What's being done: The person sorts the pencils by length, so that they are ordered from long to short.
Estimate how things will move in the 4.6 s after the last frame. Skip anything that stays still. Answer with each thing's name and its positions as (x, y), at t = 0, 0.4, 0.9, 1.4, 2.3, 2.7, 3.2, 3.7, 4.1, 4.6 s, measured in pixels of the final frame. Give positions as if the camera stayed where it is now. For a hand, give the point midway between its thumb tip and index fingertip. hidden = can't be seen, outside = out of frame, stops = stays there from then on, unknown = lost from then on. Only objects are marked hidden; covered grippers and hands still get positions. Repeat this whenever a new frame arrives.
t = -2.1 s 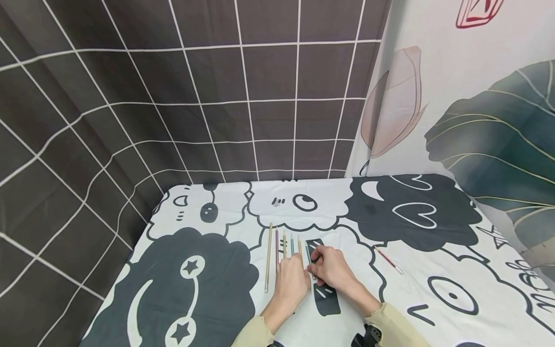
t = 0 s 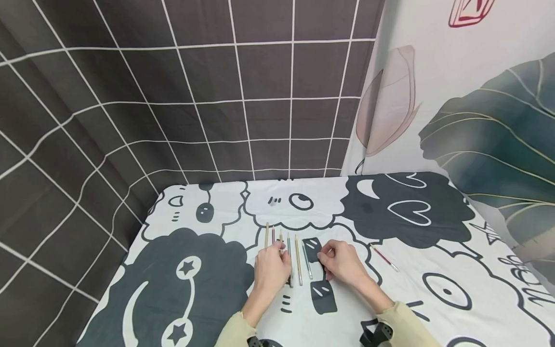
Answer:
red pencil: (385, 258) (385, 258) hidden hidden (380, 253) (380, 253) (381, 253) (381, 254) (376, 255) (356, 263)
left hand: (289, 253) (288, 251) (289, 253) (290, 253) (300, 258) (301, 257) (299, 257) stops
right hand: (324, 258) (343, 253) (362, 252) (377, 251) (390, 251) (389, 253) (386, 255) (386, 257) (382, 258) (361, 261)

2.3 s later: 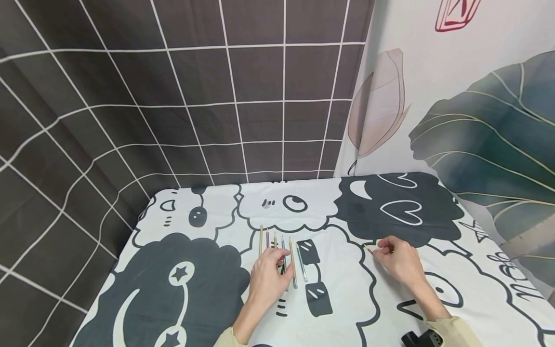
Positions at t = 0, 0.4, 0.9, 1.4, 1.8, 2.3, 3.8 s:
red pencil: (374, 254) (373, 254) (374, 253) (375, 254) (370, 256) (351, 264) (317, 265)
right hand: (384, 252) (383, 253) (379, 255) (380, 257) (376, 258) (356, 261) (322, 262)

